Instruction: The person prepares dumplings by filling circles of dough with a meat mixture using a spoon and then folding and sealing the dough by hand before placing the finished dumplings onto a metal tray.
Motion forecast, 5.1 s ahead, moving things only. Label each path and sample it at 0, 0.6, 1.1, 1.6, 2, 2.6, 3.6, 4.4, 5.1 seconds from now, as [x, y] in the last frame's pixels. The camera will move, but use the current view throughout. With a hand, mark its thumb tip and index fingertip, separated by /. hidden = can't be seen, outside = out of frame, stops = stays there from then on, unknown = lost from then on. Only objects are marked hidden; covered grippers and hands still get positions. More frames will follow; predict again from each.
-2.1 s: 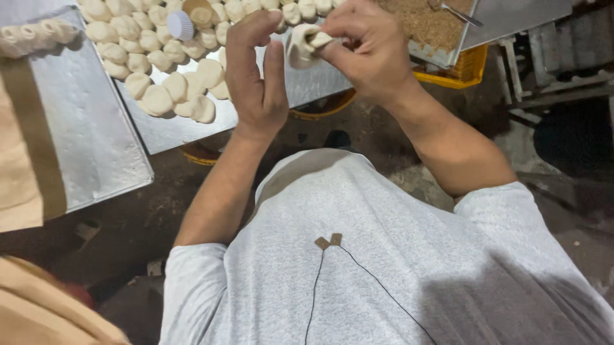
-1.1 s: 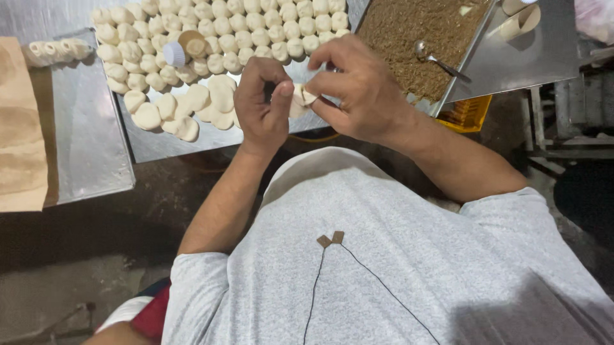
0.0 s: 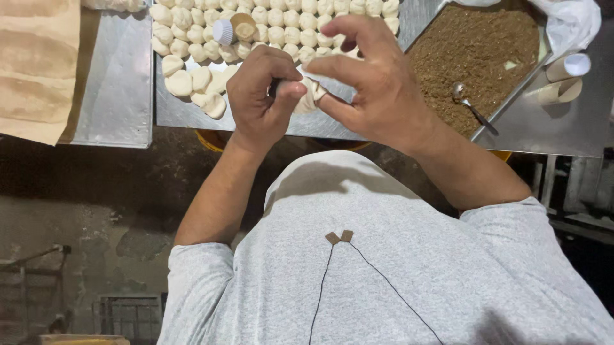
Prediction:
pleated dumpling: [307, 94] [150, 6] outside outside outside outside [170, 86] [196, 35] [137, 31]
stack of white paper liners: [223, 32] [223, 32] [223, 32] [223, 32] [223, 32] [223, 32] [223, 32] [194, 37] [180, 56]
left hand: [305, 88]/[293, 75] [195, 50]/[221, 24] [192, 34]/[199, 22] [173, 53]/[184, 9] [196, 48]/[204, 4] [255, 78]/[232, 10] [210, 75]/[219, 70] [179, 30]/[196, 19] [181, 33]/[211, 40]
right hand: [326, 96]/[323, 77] [258, 52]/[249, 29] [223, 46]/[219, 30] [221, 43]/[219, 31] [237, 36]/[235, 22] [269, 44]/[268, 21] [216, 97]/[206, 83] [244, 53]/[239, 40] [194, 55]/[192, 42]

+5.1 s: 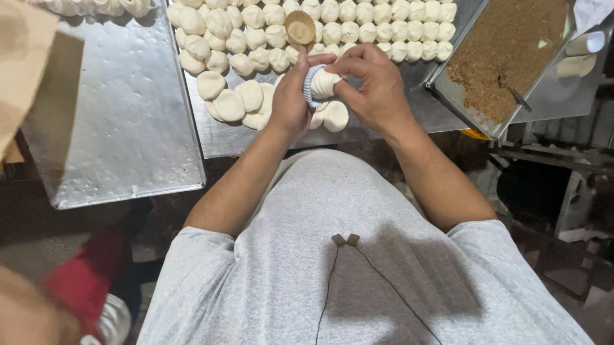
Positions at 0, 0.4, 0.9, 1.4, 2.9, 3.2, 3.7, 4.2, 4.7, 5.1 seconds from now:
pleated dumpling: [325, 83] [340, 72] [348, 75] [292, 132] [181, 24] [224, 72] stops
dough wrapper / dumpling: [335, 116] [335, 116] [335, 116] [335, 116] [335, 116] [335, 116] [350, 130] [379, 141] [404, 145] [357, 132]
metal spoon: [513, 91] [513, 91] [513, 91] [513, 91] hidden hidden hidden [400, 109] [476, 126] [449, 113]
stack of white paper liners: [313, 86] [317, 73] [366, 58] stops
white paper liner: [316, 87] [329, 82] [331, 69] [290, 126] [181, 26] hidden hidden hidden hidden hidden
left hand: [301, 54]/[334, 57] [310, 40]/[329, 50] [324, 44]/[331, 31] [274, 93]/[296, 92] [192, 24]/[167, 12] [206, 34]/[165, 14] [323, 128]/[322, 114] [397, 142]/[398, 127] [418, 149]/[423, 135] [376, 135]/[375, 119]
right hand: [336, 84]/[332, 69] [349, 73]/[347, 63] [347, 73]/[344, 51] [303, 116]/[290, 110] [391, 179]/[396, 175] [373, 134]/[384, 120] [358, 134]/[360, 126] [451, 136]/[454, 126] [509, 145]/[513, 144] [502, 147]/[501, 135]

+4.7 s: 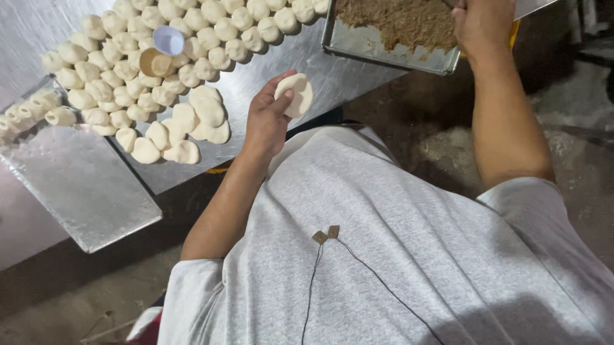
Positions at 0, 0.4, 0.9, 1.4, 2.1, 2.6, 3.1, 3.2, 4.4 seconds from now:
dough wrapper / dumpling: [294, 95] [251, 104] [248, 99] [231, 97] [230, 99] [280, 70] [355, 51] [360, 57] [356, 26]
metal spoon: [455, 4] [401, 8] [393, 2] [403, 11] [395, 17] [390, 37] [403, 56] [418, 59] outside
left hand: [290, 95]/[292, 77] [250, 102]/[246, 86] [247, 99]/[243, 80] [234, 100]/[230, 83] [234, 102]/[229, 85] [275, 62]/[283, 55] [368, 52]/[366, 40] [370, 55]/[371, 45] [334, 23]/[355, 11]
right hand: [459, 15]/[463, 9] [428, 28]/[415, 14] [418, 24]/[405, 10] [423, 33]/[415, 16] [419, 32]/[411, 24] [410, 42]/[402, 32] [424, 57]/[418, 48] [441, 59]/[435, 51] [445, 24]/[439, 2]

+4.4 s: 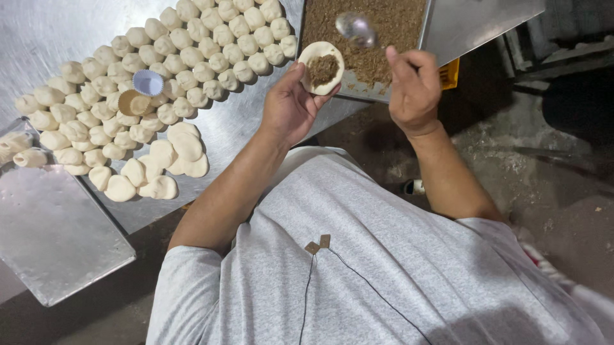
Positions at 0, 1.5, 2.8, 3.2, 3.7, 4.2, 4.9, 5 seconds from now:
dough wrapper / dumpling: [320, 68] [292, 105] [267, 136] [249, 143] [264, 138] [256, 133] stops
metal spoon: [361, 32] [396, 83] stops
left hand: [300, 65]/[319, 55] [300, 114]/[292, 81] [265, 137]/[238, 97] [248, 145]/[211, 114] [254, 135]/[234, 100] [252, 134]/[221, 110] [252, 133]/[225, 110] [254, 134]/[228, 109]
right hand: [396, 68]/[388, 50] [317, 111]/[314, 98] [276, 144]/[263, 123] [268, 146]/[254, 127] [275, 140]/[265, 125] [275, 134]/[268, 118] [268, 132]/[260, 120] [267, 133]/[262, 126]

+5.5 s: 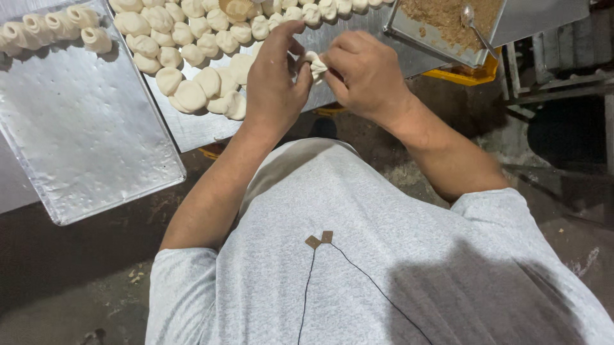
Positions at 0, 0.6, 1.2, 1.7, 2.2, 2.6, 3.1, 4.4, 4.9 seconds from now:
dough wrapper / dumpling: [315, 66] [309, 68] [295, 55] [300, 69] [312, 66] [315, 73] [317, 72] [252, 105] [244, 107]
left hand: [307, 64]/[300, 22] [301, 67]/[295, 33] [279, 53]/[274, 40] [279, 45]/[281, 52] [296, 32]/[294, 44] [324, 68]/[298, 55] [337, 83]/[302, 51] [268, 124]/[233, 81] [257, 118]/[231, 83]
right hand: [320, 68]/[322, 57] [319, 72]/[323, 61] [309, 60]/[305, 54] [313, 70]/[311, 58] [327, 62]/[319, 43] [334, 73]/[333, 60] [335, 73]/[325, 64] [275, 102]/[266, 90] [272, 103]/[260, 85]

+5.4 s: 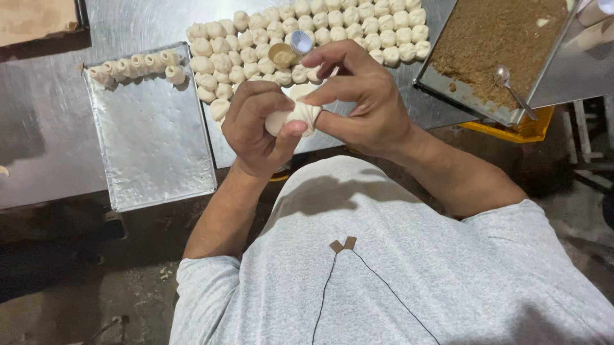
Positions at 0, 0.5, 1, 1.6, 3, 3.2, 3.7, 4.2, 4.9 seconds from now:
dough wrapper / dumpling: [294, 119] [318, 117] [302, 113] [326, 121] [410, 127] [397, 120] [326, 82] [310, 94] [253, 132]
white paper liner: hidden hidden hidden hidden [284, 66] [317, 87] [317, 83] [306, 96] [262, 140]
left hand: [312, 123]/[290, 101] [345, 148]/[305, 101] [318, 136]/[286, 101] [318, 97]/[326, 97] [290, 78]/[284, 64] [320, 98]/[325, 83] [275, 127]/[266, 114] [281, 84]/[298, 80] [251, 126]/[258, 116]
right hand: [311, 116]/[306, 103] [329, 118]/[327, 105] [316, 113]/[312, 100] [339, 119]/[330, 104] [418, 126]/[416, 116] [406, 119]/[404, 109] [332, 79]/[332, 73] [320, 88]/[319, 81] [259, 126]/[251, 121]

